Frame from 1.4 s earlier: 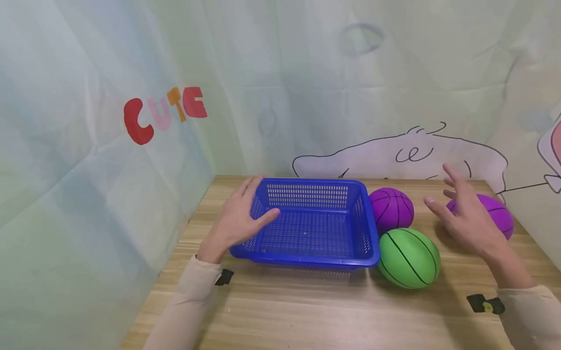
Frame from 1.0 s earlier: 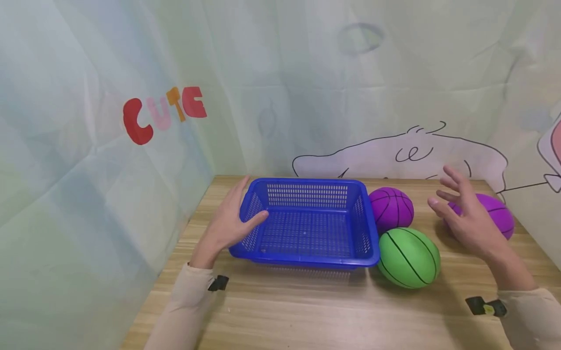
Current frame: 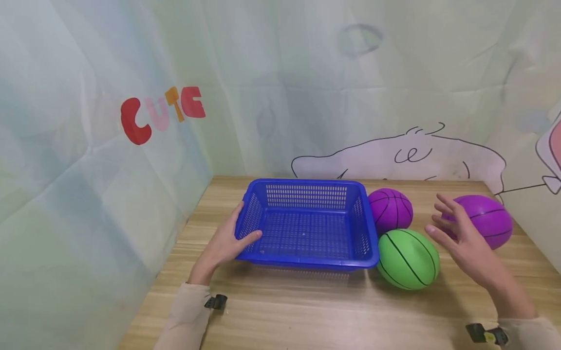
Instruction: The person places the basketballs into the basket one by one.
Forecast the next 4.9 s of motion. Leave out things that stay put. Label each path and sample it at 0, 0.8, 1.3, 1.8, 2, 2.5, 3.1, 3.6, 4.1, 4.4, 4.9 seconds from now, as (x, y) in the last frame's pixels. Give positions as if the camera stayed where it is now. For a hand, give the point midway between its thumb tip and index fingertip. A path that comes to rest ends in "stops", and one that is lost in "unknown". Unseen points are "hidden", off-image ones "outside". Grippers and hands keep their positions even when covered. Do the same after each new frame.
green toy basketball: (408, 259) (408, 259) (408, 259) (409, 260) (410, 257) (412, 247) (413, 220) (402, 208) (384, 207) (370, 205) (352, 206)
right hand: (421, 208) (407, 237) (399, 247) (401, 247) (401, 246) (403, 236) (406, 210) (395, 200) (376, 200) (364, 198) (346, 200)

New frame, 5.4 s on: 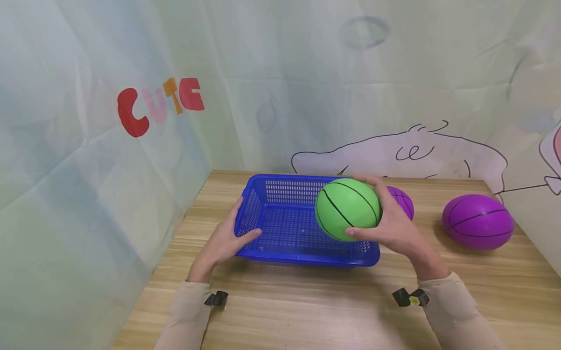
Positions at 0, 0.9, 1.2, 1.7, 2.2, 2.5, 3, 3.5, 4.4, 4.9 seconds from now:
green toy basketball: (348, 209) (338, 222) (336, 225) (327, 229) (328, 228) (330, 219) (334, 210) stops
right hand: (339, 202) (325, 216) (323, 219) (321, 228) (322, 225) (323, 223) (329, 216) (343, 201) (401, 167) (454, 148)

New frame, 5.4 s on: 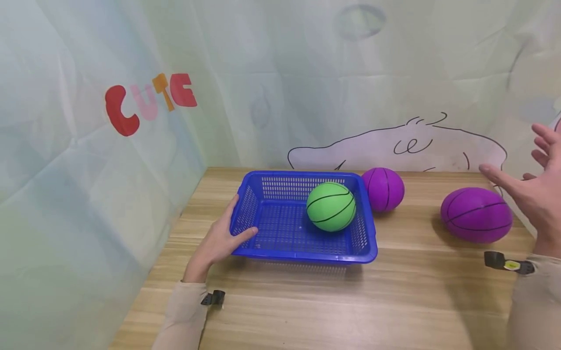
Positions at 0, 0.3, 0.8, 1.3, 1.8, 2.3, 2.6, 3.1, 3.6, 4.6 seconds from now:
purple toy basketball: (476, 215) (476, 215) (476, 215) (476, 214) (474, 216) (478, 210) (478, 203) (465, 189) (436, 180) (377, 191)
right hand: (496, 147) (495, 163) (487, 183) (469, 194) (467, 203) (468, 197) (468, 190) (457, 180) (428, 173) (371, 183)

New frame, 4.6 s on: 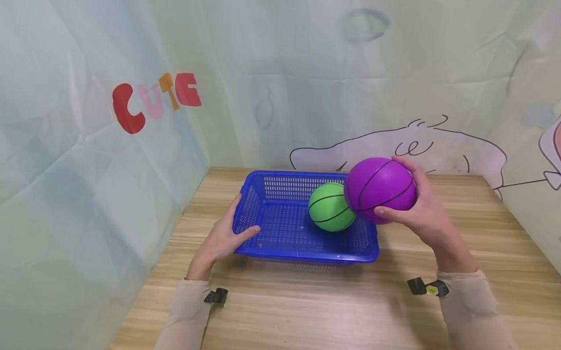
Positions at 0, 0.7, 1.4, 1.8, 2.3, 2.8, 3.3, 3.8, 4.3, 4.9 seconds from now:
purple toy basketball: (380, 191) (363, 203) (358, 219) (359, 219) (355, 223) (351, 222) stops
right hand: (373, 183) (354, 197) (349, 210) (350, 211) (347, 214) (350, 211) (363, 201) (371, 194) (390, 179) (408, 161)

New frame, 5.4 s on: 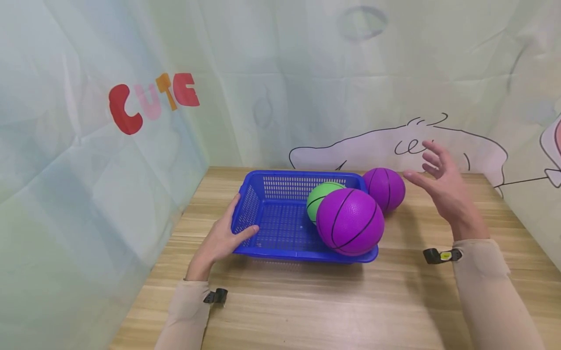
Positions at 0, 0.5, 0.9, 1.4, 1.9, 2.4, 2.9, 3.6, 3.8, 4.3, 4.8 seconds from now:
purple toy basketball: (384, 189) (384, 189) (384, 189) (384, 189) (384, 189) (384, 189) (384, 189) (389, 182) (390, 178) (390, 168) (381, 155)
right hand: (402, 157) (389, 162) (384, 166) (378, 174) (375, 180) (376, 182) (377, 182) (383, 173) (384, 170) (384, 159) (377, 149)

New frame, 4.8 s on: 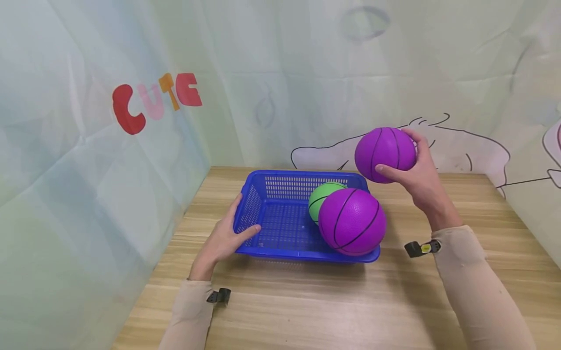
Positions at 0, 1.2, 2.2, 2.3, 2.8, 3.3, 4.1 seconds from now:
purple toy basketball: (385, 155) (353, 151) (306, 163) (301, 164) (283, 170) (271, 177) (273, 193)
right hand: (379, 149) (345, 146) (300, 157) (295, 158) (275, 163) (262, 173) (258, 192)

